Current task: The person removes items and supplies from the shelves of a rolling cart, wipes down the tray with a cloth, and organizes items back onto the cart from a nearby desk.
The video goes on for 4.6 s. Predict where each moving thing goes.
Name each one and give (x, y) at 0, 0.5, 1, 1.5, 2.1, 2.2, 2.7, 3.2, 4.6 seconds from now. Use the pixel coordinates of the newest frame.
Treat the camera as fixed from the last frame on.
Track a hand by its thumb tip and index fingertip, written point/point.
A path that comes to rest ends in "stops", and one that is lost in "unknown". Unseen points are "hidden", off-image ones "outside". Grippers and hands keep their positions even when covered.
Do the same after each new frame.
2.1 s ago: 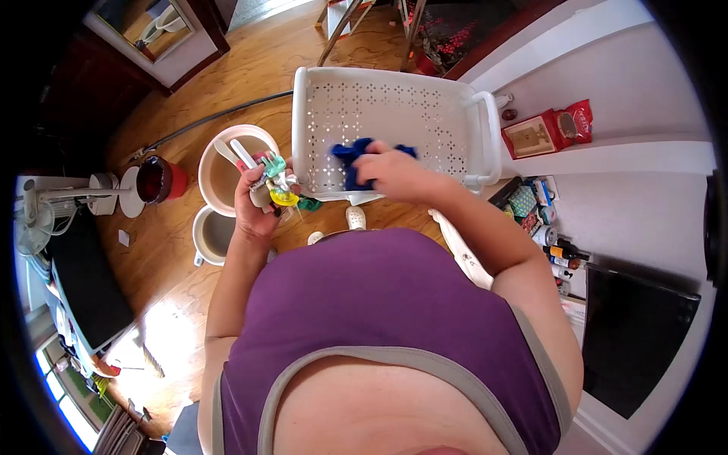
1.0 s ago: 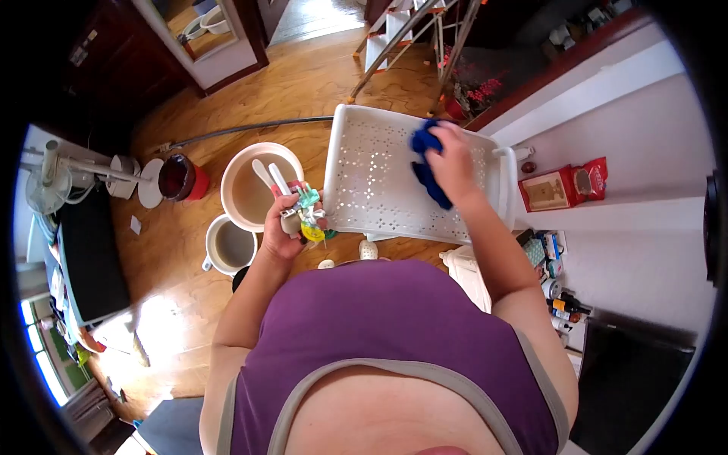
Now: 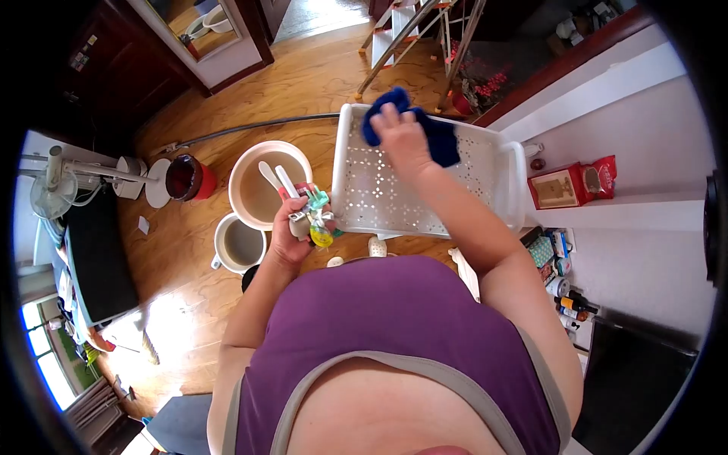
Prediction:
blue cleaning cloth: (409, 127) (416, 148) (437, 149) (443, 144) (366, 139) (359, 147) (386, 177) (388, 145) (384, 143)
right hand: (386, 130)/(383, 125) (405, 146)/(406, 133) (408, 144)/(410, 129) (470, 142)/(470, 133) (349, 117)/(344, 105) (343, 135)/(342, 119) (413, 171)/(405, 163) (368, 144)/(362, 123) (357, 137)/(352, 128)

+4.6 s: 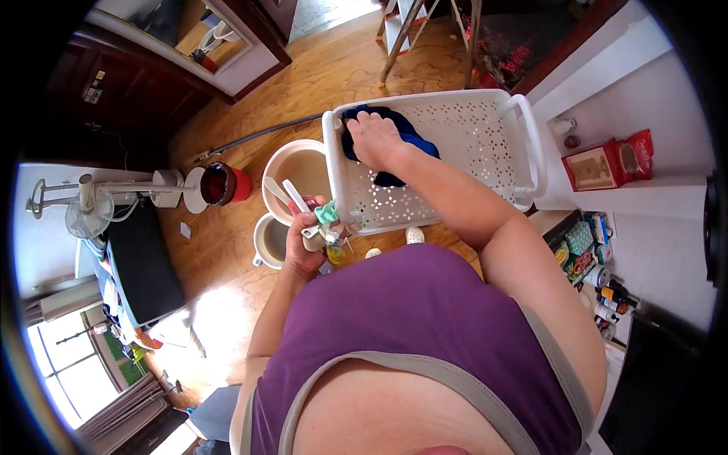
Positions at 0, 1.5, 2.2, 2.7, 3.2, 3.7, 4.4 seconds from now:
blue cleaning cloth: (390, 141) (402, 193) (448, 192) (418, 196) (421, 142) (467, 148) (495, 168)
bunch of small supplies (pens, red packets, clips): (320, 220) (313, 215) (318, 215) (323, 215) (321, 218) (327, 209) (333, 204)
right hand: (360, 138)/(356, 129) (367, 222)/(363, 213) (433, 226)/(420, 219) (386, 233)/(369, 223) (374, 193)/(357, 179) (427, 189)/(427, 169) (480, 201)/(491, 209)

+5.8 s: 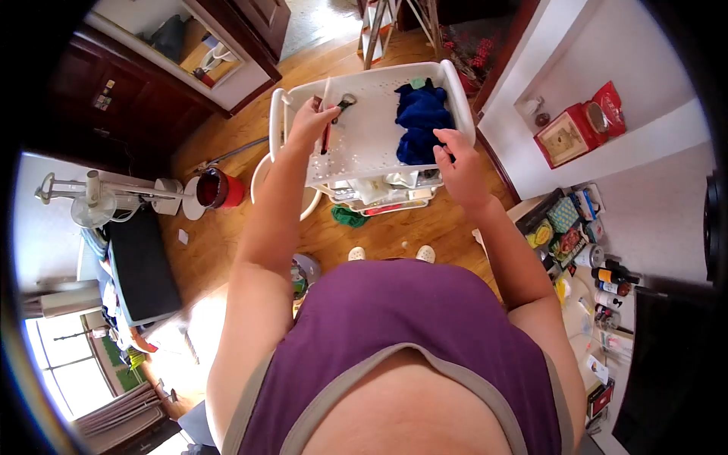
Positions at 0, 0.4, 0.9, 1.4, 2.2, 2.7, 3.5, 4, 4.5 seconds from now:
blue cleaning cloth: (422, 122) (422, 122) (422, 122) (427, 112) (425, 81) (428, 100) (482, 68) (471, 64) (470, 69)
bunch of small supplies (pens, red packets, clips): (329, 118) (337, 122) (359, 116) stops
left hand: (334, 112)/(326, 107) (300, 92)/(315, 97) (322, 114)/(312, 97) (434, 131)/(434, 108) (413, 64)/(414, 51) (426, 90)/(430, 77) (400, 172)/(392, 167) (391, 173)/(379, 163) (389, 171)/(384, 159)
right hand: (437, 150)/(436, 134) (485, 150)/(484, 137) (460, 159)/(458, 146) (460, 109)/(462, 94) (459, 109)/(460, 94) (456, 107)/(465, 88) (485, 44)/(484, 36) (449, 45)/(448, 46) (448, 58)/(446, 61)

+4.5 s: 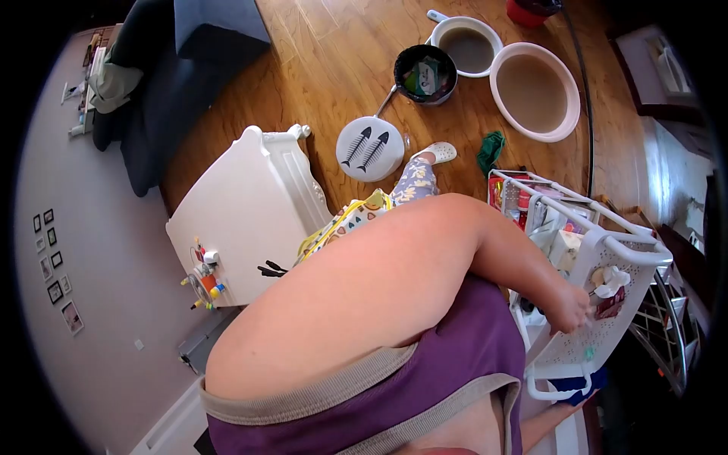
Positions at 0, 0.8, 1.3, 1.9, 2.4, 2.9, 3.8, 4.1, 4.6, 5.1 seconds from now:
blue cleaning cloth: (580, 387) (544, 390) (546, 417) (543, 405) (483, 368) (568, 361) (633, 289) (614, 271) (571, 217) (539, 237)
white rolling cart with perforated trays: (591, 309) (599, 324) (598, 342) (595, 341) (594, 334) (607, 366) (596, 317) (596, 310) stops
crumpled white tissue: (611, 281) (611, 281) (611, 281) (611, 281) (611, 281) (611, 281) (611, 281) (611, 281) (618, 282) (519, 257)
left hand: (551, 331)/(562, 324) (557, 338)/(565, 333) (553, 341)/(561, 332) (555, 336)/(562, 327) (554, 332)/(564, 334) (605, 340)/(582, 338) (602, 258)/(626, 287) (587, 240)/(611, 267) (566, 198)/(581, 200) (531, 229)/(552, 232)
right hand: (597, 374)/(597, 365) (552, 394)/(559, 384) (552, 430)/(563, 416) (527, 387)/(543, 391) (484, 382)/(491, 379) (547, 407)/(573, 403) (565, 395)/(578, 401) (596, 369)/(610, 384) (613, 300)/(621, 299) (521, 277)/(525, 269)

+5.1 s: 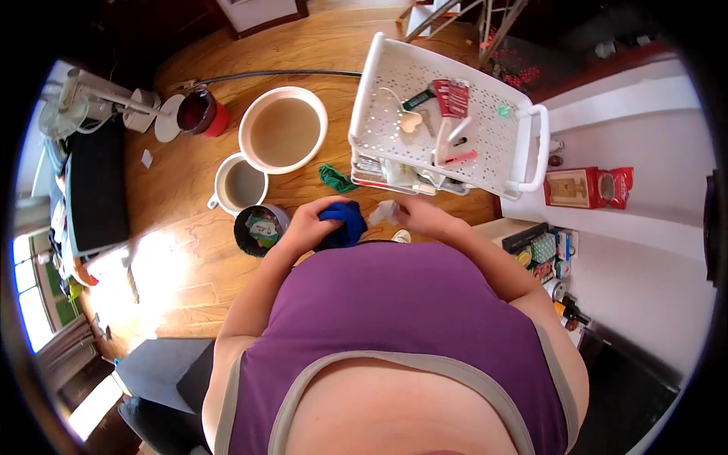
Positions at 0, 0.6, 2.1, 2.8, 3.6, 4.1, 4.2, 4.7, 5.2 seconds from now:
blue cleaning cloth: (340, 224) (403, 165) (346, 191) (350, 206) (427, 218) (514, 226) (512, 218) (521, 216) (520, 219)
white rolling cart with perforated trays: (446, 118) (450, 121) (448, 119) (446, 119) (477, 133) (479, 133) stops
crumpled white tissue: (384, 213) (365, 196) stops
left hand: (340, 224)/(347, 199) (393, 179)/(426, 155) (317, 199)/(344, 181) (324, 193)/(336, 176) (388, 188)/(382, 153) (493, 206)/(507, 188) (494, 196)/(500, 184) (501, 187)/(506, 179) (496, 193)/(503, 188)
right hand: (397, 217)/(394, 209) (545, 177)/(537, 171) (554, 177)/(546, 167) (522, 183)/(516, 176) (512, 197)/(537, 185) (510, 194)/(527, 184) (516, 196)/(533, 184) (513, 188)/(515, 176) (512, 192)/(514, 174)

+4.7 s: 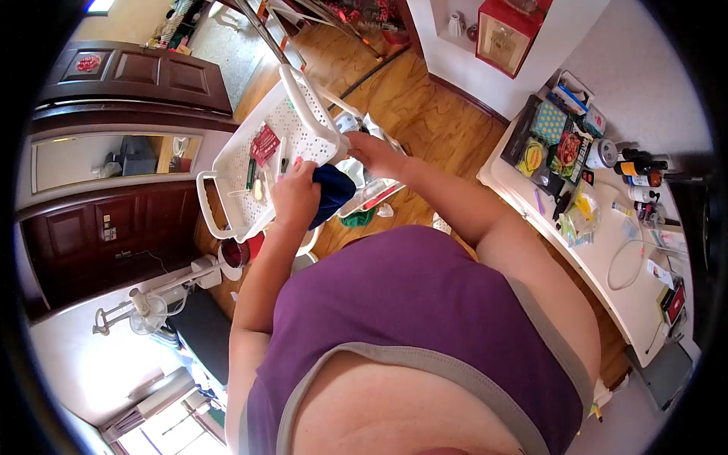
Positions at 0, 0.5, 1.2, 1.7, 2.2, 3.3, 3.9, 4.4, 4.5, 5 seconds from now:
blue cleaning cloth: (330, 192) (336, 197) (294, 238) (266, 278) (242, 224) (307, 124) (301, 137) (314, 142) stops
white rolling cart with perforated trays: (275, 159) (277, 159) (251, 171) (258, 173) (270, 161) stops
bunch of small supplies (pens, red packets, clips): (265, 158) (265, 158) (265, 158) (265, 158) (265, 158) (242, 190) (247, 189) (250, 188) (250, 188) hidden
left hand: (313, 181)/(312, 169) (321, 187)/(321, 176) (270, 241)/(265, 220) (245, 278)/(239, 268) (204, 271)/(204, 237) (254, 205)/(246, 189) (246, 180)/(239, 167) (332, 212)/(338, 203) (374, 215)/(383, 207) (502, 230)/(510, 223)
right hand: (348, 154)/(338, 144) (352, 158)/(338, 142) (344, 130)/(338, 106) (306, 135)/(293, 112) (234, 279)/(217, 233) (292, 149)/(279, 126) (293, 184)/(277, 161) (535, 246)/(537, 245) (567, 238)/(563, 241) (592, 199)/(588, 212)

